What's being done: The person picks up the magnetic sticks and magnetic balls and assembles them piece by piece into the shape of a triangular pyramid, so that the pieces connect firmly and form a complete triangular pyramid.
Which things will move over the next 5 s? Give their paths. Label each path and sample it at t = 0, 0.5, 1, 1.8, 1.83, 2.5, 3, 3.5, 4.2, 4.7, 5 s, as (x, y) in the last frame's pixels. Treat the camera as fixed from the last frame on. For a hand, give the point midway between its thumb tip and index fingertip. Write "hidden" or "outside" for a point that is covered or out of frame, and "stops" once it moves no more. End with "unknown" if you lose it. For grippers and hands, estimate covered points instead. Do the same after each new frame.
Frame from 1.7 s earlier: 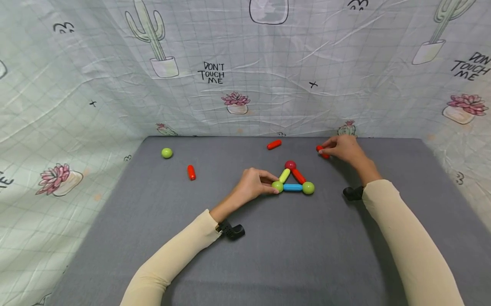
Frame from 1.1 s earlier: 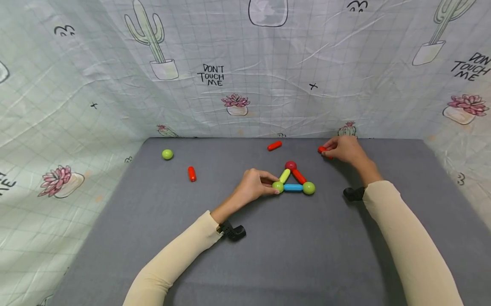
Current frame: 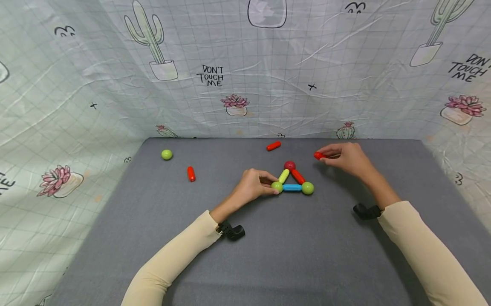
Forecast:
red magnetic stick: (319, 156) (316, 160) (316, 163) (315, 167) (315, 168) (312, 171) (311, 173) (307, 177) (304, 177) stops
right hand: (320, 158) (318, 161) (316, 164) (314, 169) (314, 169) (312, 172) (311, 174) (308, 177) (302, 177) (304, 177) (310, 185)

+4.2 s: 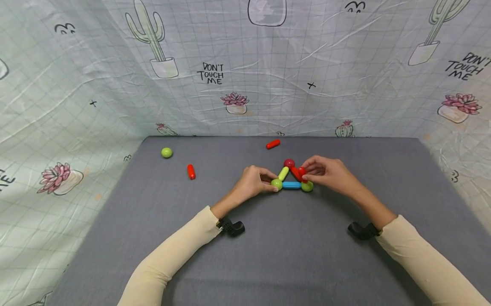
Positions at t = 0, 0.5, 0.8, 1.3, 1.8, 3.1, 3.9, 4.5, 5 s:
left hand: (277, 185) (277, 185) (278, 185) (278, 186) (276, 178) (268, 142) (274, 139) stops
right hand: (302, 174) (304, 175) (309, 182) (308, 187) (308, 186) stops

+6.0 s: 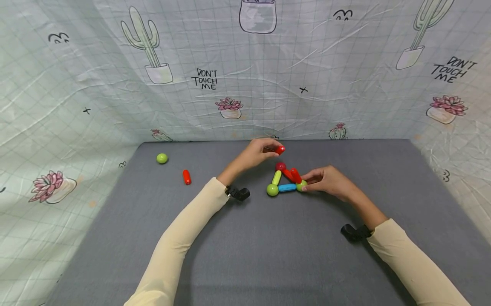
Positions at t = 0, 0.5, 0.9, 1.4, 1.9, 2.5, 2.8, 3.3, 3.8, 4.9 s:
red magnetic stick: (280, 150) (280, 154) (281, 157) (281, 163) (282, 165) stops
left hand: (280, 152) (279, 156) (281, 159) (282, 164) (283, 167) (285, 169) (285, 169) (285, 169) (285, 169) (279, 166)

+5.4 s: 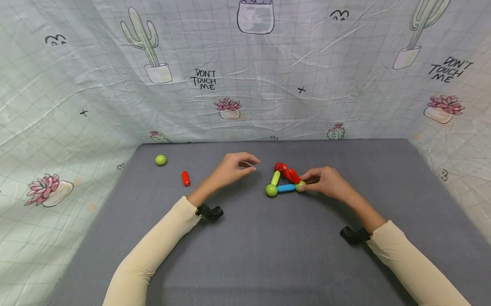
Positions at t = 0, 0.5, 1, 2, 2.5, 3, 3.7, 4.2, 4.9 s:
red magnetic stick: (294, 177) (288, 177) (282, 178) stops
red magnetic stick: (282, 167) (278, 168) (273, 168) stops
red magnetic stick: (186, 178) (186, 178) (186, 178) (186, 178) (186, 179) (187, 179) (195, 174) (203, 173) (218, 171)
triangle of magnetic sticks and balls: (284, 182) (280, 182) (274, 182) stops
left hand: (256, 166) (230, 167) (208, 169) (183, 170) (183, 174) (187, 177) (196, 174) (204, 172) (219, 168)
right hand: (299, 186) (294, 188) (288, 188) stops

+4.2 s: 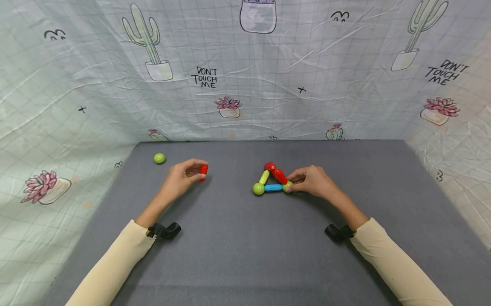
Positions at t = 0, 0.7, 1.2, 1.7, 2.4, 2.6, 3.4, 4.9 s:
red magnetic stick: (204, 171) (219, 169) (232, 168) (244, 174) (258, 176) (260, 176) (265, 177) (267, 176)
left hand: (204, 171) (219, 167) (232, 167) (244, 173) (259, 176) (260, 177) (266, 177) (267, 178)

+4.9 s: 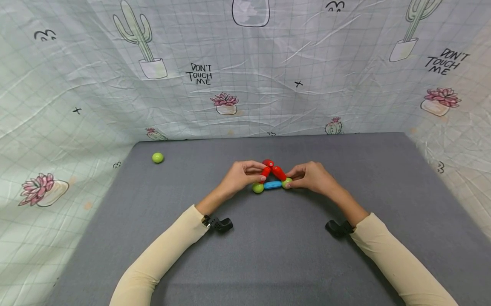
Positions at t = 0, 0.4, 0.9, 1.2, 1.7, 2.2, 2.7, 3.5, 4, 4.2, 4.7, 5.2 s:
green magnetic ball: (157, 157) (157, 157) (157, 157) (157, 157) (157, 157) (157, 157) (157, 157) (158, 157) (158, 156) (160, 154) (168, 151) (172, 152)
left hand: (265, 174) (265, 174) (265, 175) (265, 175) (252, 169) (190, 150) (151, 147) (157, 154) (156, 154) (158, 153) (168, 150) (171, 151)

